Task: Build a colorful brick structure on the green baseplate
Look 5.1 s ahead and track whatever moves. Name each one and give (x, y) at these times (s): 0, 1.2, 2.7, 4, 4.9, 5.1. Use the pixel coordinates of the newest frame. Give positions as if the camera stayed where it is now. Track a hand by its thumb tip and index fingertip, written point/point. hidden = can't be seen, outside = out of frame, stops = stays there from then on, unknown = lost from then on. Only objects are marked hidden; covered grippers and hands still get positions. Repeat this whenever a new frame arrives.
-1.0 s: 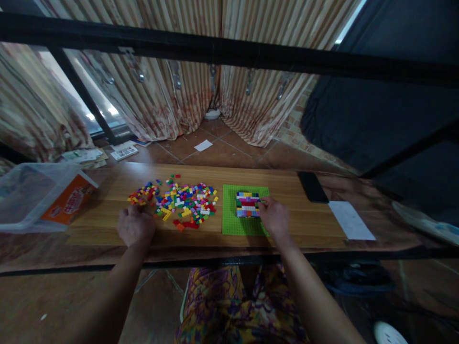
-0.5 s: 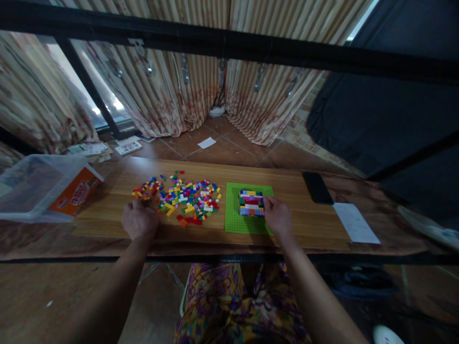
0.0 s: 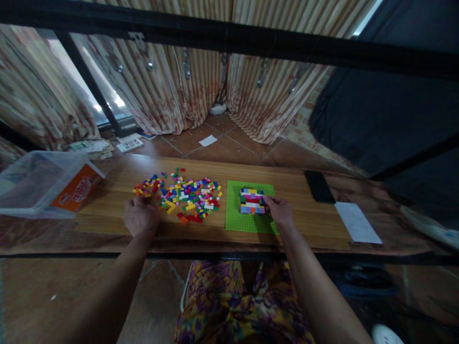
small purple brick: hidden hidden (210, 187) (242, 192) stops
right hand: (264, 195)/(262, 198) (242, 206)/(238, 206) (212, 195)/(209, 191) (245, 195)/(243, 196) (245, 195)/(243, 199) (247, 196)/(244, 200)

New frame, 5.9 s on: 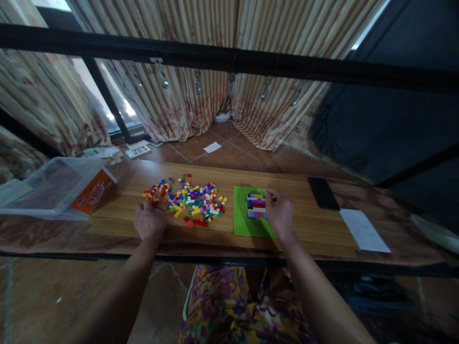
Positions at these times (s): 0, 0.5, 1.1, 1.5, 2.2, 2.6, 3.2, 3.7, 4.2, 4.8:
long white brick: hidden hidden hidden hidden (214, 209) (214, 209) (215, 210) (258, 216) (269, 209) (244, 221)
right hand: (267, 193)/(263, 192) (250, 201)/(252, 195) (247, 201)/(248, 196) (228, 209)/(225, 207) (218, 216)/(211, 214) (215, 214)/(211, 214) (217, 212)/(214, 213) (262, 215)/(256, 216) (271, 211)/(267, 211) (249, 221)/(244, 223)

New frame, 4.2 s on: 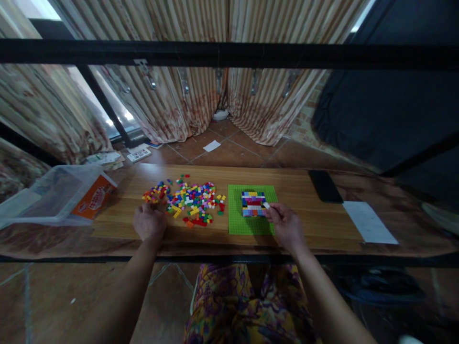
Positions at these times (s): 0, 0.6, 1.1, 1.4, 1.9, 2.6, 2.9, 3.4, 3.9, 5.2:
long white brick: (267, 205) (242, 219) (216, 220) (217, 220) (217, 220) (217, 220) (217, 220) (217, 220) (217, 220) (254, 204)
right hand: (269, 207)/(266, 208) (247, 218)/(243, 221) (218, 222)/(217, 225) (223, 216)/(220, 216) (237, 211)/(231, 211) (257, 201)/(254, 201) (258, 199)/(254, 202) (257, 202)/(255, 208) (236, 221)/(231, 222) (256, 203)/(252, 204)

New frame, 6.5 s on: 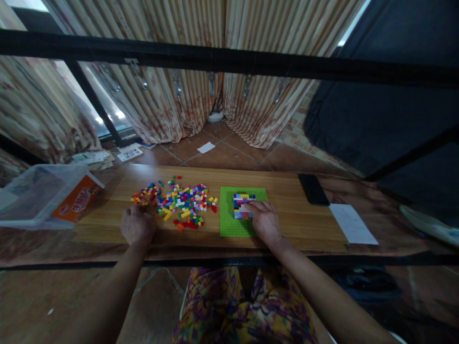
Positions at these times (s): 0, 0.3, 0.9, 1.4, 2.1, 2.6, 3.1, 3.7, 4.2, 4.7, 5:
right hand: (253, 211)/(243, 207) (269, 217)/(261, 210) (220, 235)/(214, 234) (201, 225)/(198, 225) (254, 207)/(249, 207) (251, 202)/(247, 204) (247, 200)/(248, 205) (250, 201)/(248, 204) stops

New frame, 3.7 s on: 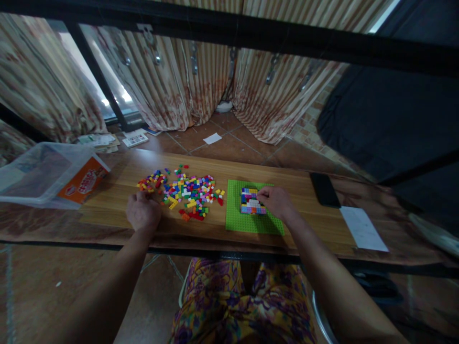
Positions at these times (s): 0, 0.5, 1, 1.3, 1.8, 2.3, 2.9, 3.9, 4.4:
right hand: (258, 196)/(256, 199) (260, 195)/(260, 197) (259, 197)/(259, 200) (260, 196)/(259, 199) (223, 207)/(221, 207) (223, 207)/(218, 209) (254, 196)/(247, 196) (255, 191)/(250, 187) (248, 194)/(249, 188)

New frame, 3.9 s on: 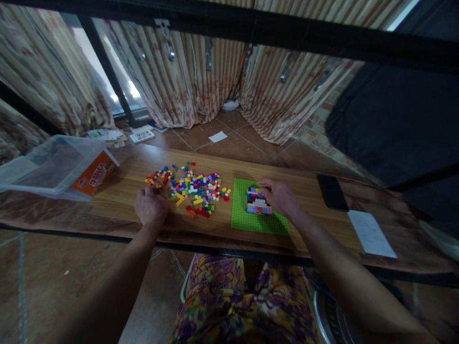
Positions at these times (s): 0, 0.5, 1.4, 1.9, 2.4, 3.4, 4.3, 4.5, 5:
small yellow brick: hidden hidden (229, 191) (229, 191) (229, 191) (228, 188) (260, 206) (257, 191) (252, 190)
right hand: (261, 190)/(256, 186) (254, 194)/(255, 188) (268, 185)/(268, 184) (262, 222)/(255, 221) (226, 218)/(220, 217) (230, 194)/(226, 194) (261, 208)/(254, 205) (260, 197)/(253, 193) (255, 196)/(247, 189)

